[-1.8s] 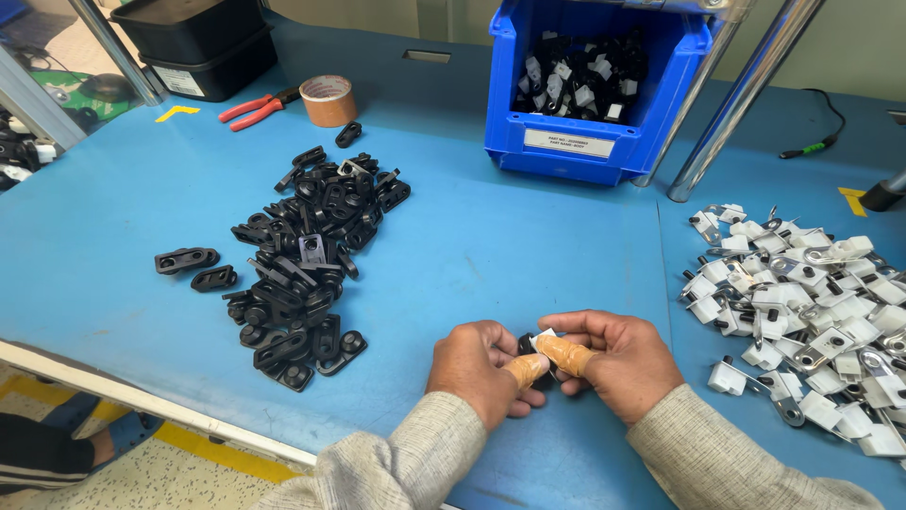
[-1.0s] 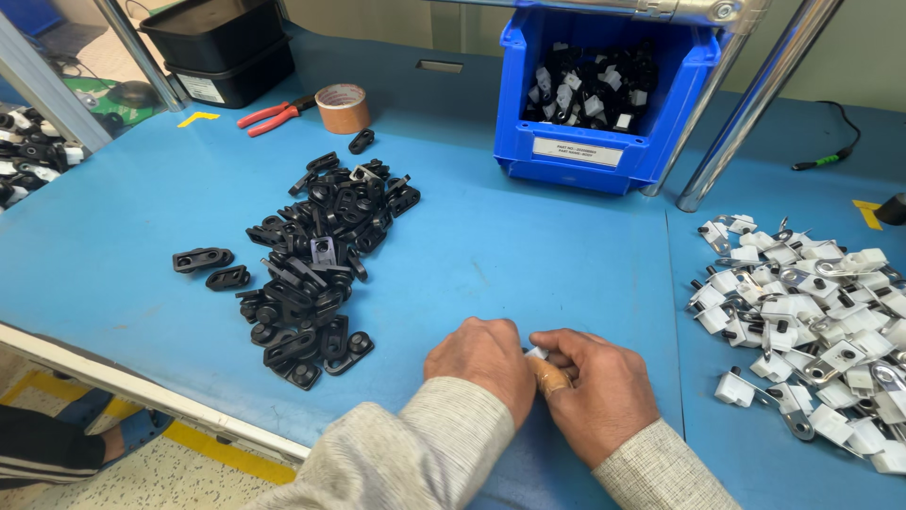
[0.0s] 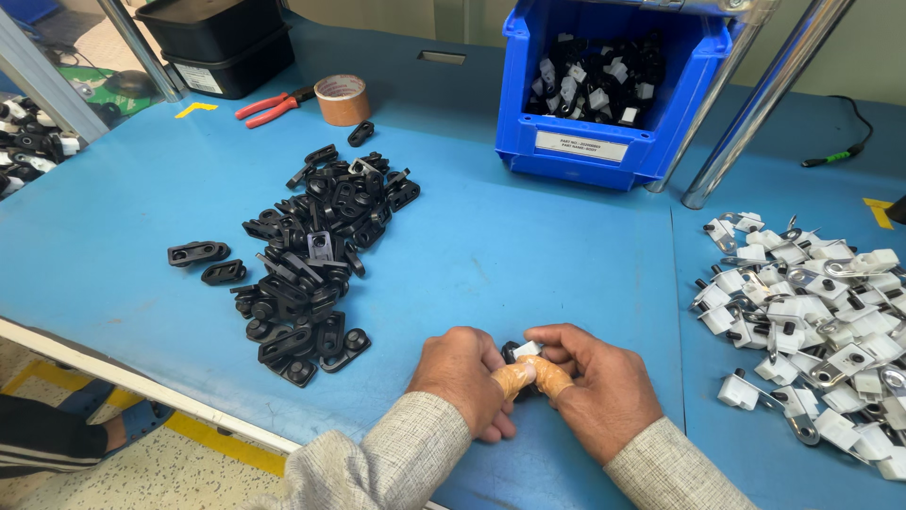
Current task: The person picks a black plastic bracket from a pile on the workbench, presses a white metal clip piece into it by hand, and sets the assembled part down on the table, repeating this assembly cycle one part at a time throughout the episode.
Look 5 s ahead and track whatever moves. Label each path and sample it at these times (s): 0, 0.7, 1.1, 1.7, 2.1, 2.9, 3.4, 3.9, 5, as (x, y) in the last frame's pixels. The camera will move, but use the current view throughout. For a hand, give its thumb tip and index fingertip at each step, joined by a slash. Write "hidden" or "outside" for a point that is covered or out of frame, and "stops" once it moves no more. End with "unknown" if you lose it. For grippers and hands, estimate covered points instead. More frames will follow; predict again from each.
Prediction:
black plastic bracket: (514, 357) (508, 350) (506, 347) (510, 354) (512, 356) (493, 347) (510, 357) (524, 341) (541, 337)
white metal clip: (527, 350) (518, 354) (522, 346) (530, 347) (532, 350) (501, 352) (517, 364) (517, 349) (537, 344)
left hand: (527, 372)/(501, 378) (503, 358)/(491, 371) (514, 372)/(487, 347) (511, 376)/(514, 340) (522, 391)/(517, 333) (514, 364)/(493, 333) (527, 383)/(515, 342) (528, 368)/(516, 334) (524, 337)/(522, 340)
right hand: (534, 371)/(527, 333) (519, 364)/(514, 333) (531, 363)/(520, 317) (526, 356)/(529, 341) (533, 351)/(537, 347) (537, 346)/(529, 349) (541, 359)/(534, 363) (550, 382)/(540, 371) (581, 319)/(559, 341)

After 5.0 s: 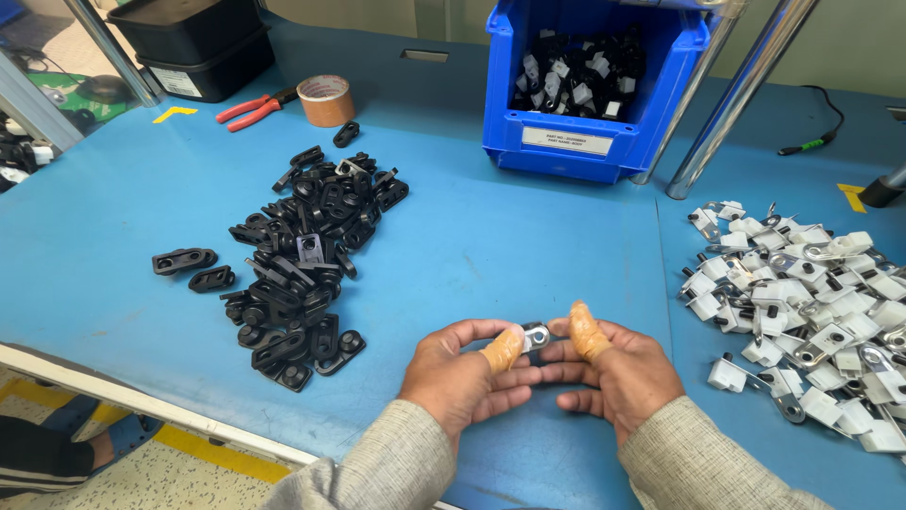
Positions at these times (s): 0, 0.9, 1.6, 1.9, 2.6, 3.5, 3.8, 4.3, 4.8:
white metal clip: (531, 339) (537, 320) (534, 316) (529, 317) (541, 344) (538, 346) (538, 341) (529, 336) (519, 332)
left hand: (518, 332)/(516, 335) (540, 328)/(531, 336) (533, 324)/(527, 337) (524, 319)/(528, 339) (541, 353)/(529, 360) (544, 359)/(529, 363) (538, 347)/(524, 357) (537, 343)/(518, 353) (516, 332)/(513, 353)
right hand: (573, 312)/(552, 335) (554, 330)/(546, 328) (556, 324)/(544, 330) (570, 335)/(544, 335) (563, 322)/(549, 331) (561, 332)/(551, 340) (572, 312)/(551, 331) (560, 330)/(545, 328) (541, 375)/(536, 346)

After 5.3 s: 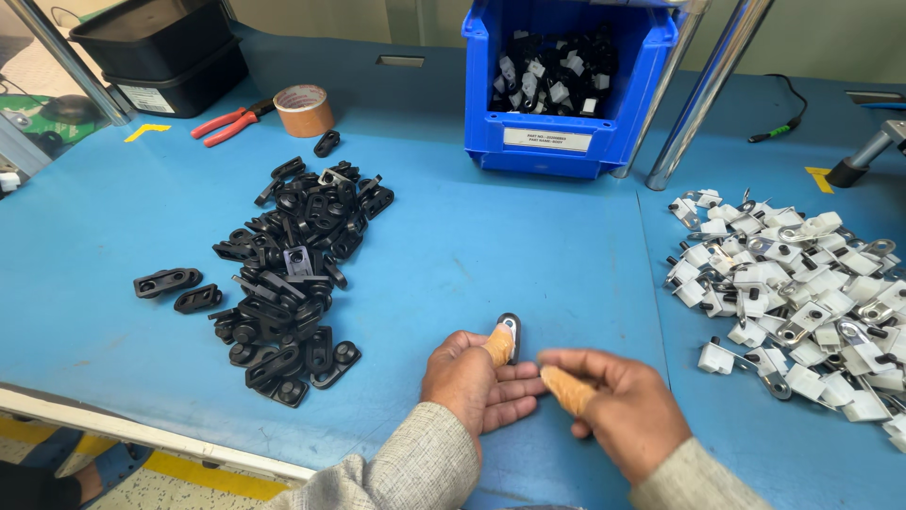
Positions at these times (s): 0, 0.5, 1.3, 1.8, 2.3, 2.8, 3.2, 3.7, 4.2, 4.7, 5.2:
black plastic bracket: (511, 331) (517, 332) (524, 351) hidden hidden hidden hidden hidden hidden hidden hidden
white metal clip: (507, 330) (515, 332) (537, 343) hidden hidden hidden hidden hidden hidden hidden hidden
white metal clip: (716, 358) (716, 358) (716, 358) (716, 358) (726, 360) (585, 364) (585, 363) (590, 365) (588, 358) (593, 358) (612, 378)
black plastic bracket: hidden hidden hidden hidden hidden hidden hidden hidden hidden (395, 266) (503, 320)
bunch of black plastic brackets: (287, 339) (287, 339) (287, 339) (287, 339) (287, 339) (287, 339) (388, 292) (400, 317) (467, 307) (430, 326) (430, 326)
left hand: (497, 334)/(502, 347) (510, 334)/(511, 351) (527, 365)/(520, 343) (443, 332)/(438, 312) (272, 321)/(255, 301) (209, 317)/(138, 299) (383, 285)/(342, 252) (330, 294)/(300, 266) (466, 307)/(468, 274) (406, 281)/(396, 263) (485, 314)/(489, 303)
right hand: (546, 379)/(539, 370) (537, 396)/(530, 362) (566, 333)/(549, 330) (722, 260)/(709, 244) (721, 394)/(739, 351) (574, 388)/(586, 337) (583, 391)/(581, 340) (580, 389)/(591, 344) (580, 378)/(590, 335) (598, 382)/(608, 340) (610, 400)/(617, 362)

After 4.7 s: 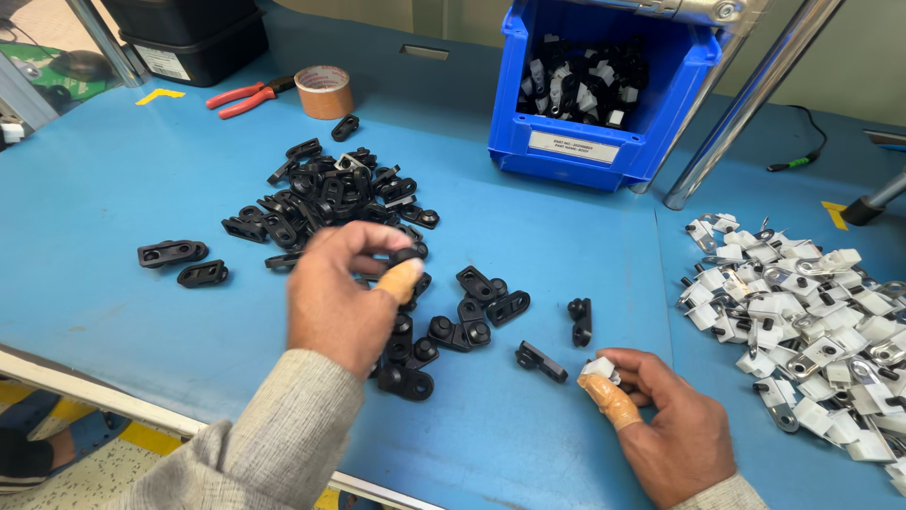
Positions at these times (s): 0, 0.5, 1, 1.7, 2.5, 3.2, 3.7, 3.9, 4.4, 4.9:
white metal clip: (599, 371) (615, 392) (583, 324) (621, 370) (587, 391) (567, 413) (564, 423) (559, 414) (558, 396) (560, 392)
black plastic bracket: (403, 258) (506, 324) (517, 387) (524, 374) (531, 391) (536, 406) (535, 407) (537, 403) (533, 395) (541, 411)
black plastic bracket: (541, 361) (541, 361) (540, 341) (594, 363) stops
left hand: (413, 275)/(405, 256) (489, 316)/(493, 305) (509, 409)/(489, 396) (511, 400)/(514, 378) (554, 412)/(525, 390) (527, 408)/(521, 433) (528, 398)/(533, 420) (535, 398)/(528, 418) (526, 442)/(524, 436) (526, 405)/(529, 412)
right hand: (593, 394)/(607, 353) (604, 413)/(614, 375) (575, 342)/(580, 314) (614, 393)/(619, 349) (573, 410)/(584, 381) (566, 436)/(568, 396) (575, 448)/(562, 400) (575, 435)/(552, 391) (575, 416)/(555, 369) (562, 404)/(544, 365)

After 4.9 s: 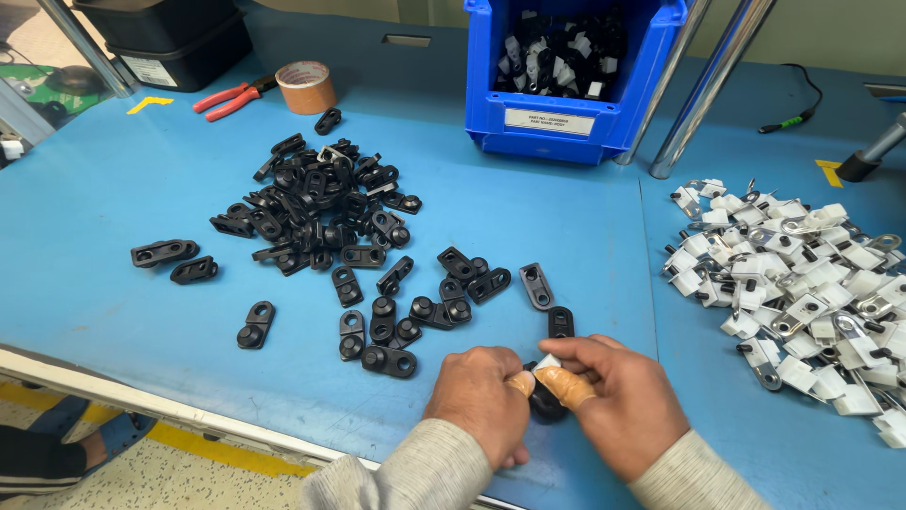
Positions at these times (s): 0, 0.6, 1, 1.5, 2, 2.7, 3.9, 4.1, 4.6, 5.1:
white metal clip: (546, 366) (545, 355) (537, 360) (534, 369) (524, 362) (511, 350) (520, 334) (535, 328) (519, 330) (522, 332)
black plastic bracket: (538, 388) (525, 362) (522, 357) (527, 366) (522, 351) (518, 344) (515, 330) (530, 328) (527, 333) (528, 335)
left hand: (522, 383)/(526, 390) (536, 384)/(531, 351) (543, 388)/(527, 342) (549, 393)/(540, 341) (540, 385)/(529, 345) (521, 364)/(510, 332) (503, 331)/(517, 338) (523, 325)/(534, 336) (506, 356)/(513, 338) (508, 351)/(511, 341)
right hand: (558, 381)/(540, 344) (548, 367)/(546, 339) (558, 362)/(551, 345) (560, 366)/(554, 371) (566, 374)/(545, 345) (554, 392)/(534, 363) (570, 315)/(555, 335) (549, 340)/(549, 347) (539, 348)/(530, 347) (536, 364)/(529, 356)

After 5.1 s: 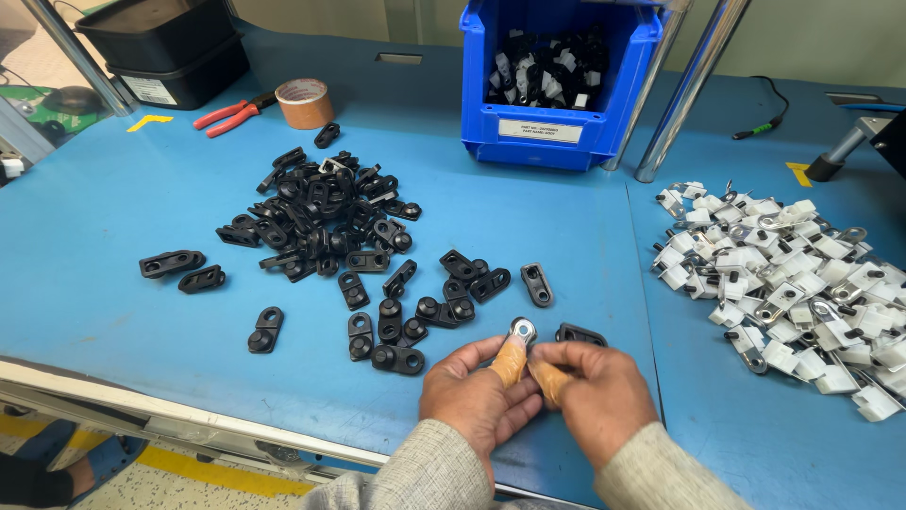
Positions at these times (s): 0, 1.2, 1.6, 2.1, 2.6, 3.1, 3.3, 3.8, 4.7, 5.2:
white metal clip: (521, 334) (535, 377) (528, 356) (521, 344) (516, 314) (536, 336) (531, 334) (538, 326) hidden hidden
black plastic bracket: (527, 337) (525, 373) (518, 353) (512, 340) (506, 314) (537, 323) (533, 321) (523, 330) hidden hidden
black plastic bracket: (580, 336) (580, 336) (580, 336) hidden hidden hidden hidden hidden (578, 348) (555, 366)
left hand: (509, 353)/(511, 343) (549, 387)/(528, 374) (542, 357)/(525, 362) (540, 339)/(514, 337) (507, 339)/(504, 315) (552, 353)/(518, 280) (548, 346)/(520, 310) (525, 348)/(524, 319) (520, 361)/(512, 348) (553, 371)/(548, 352)
right hand: (536, 365)/(528, 359) (551, 348)/(543, 349) (545, 331)/(540, 348) (547, 339)/(537, 334) (535, 358)/(531, 322) (562, 342)/(550, 315) (562, 330)/(549, 320) (567, 328)/(552, 313) (591, 362)/(600, 341) (657, 249)/(672, 232)

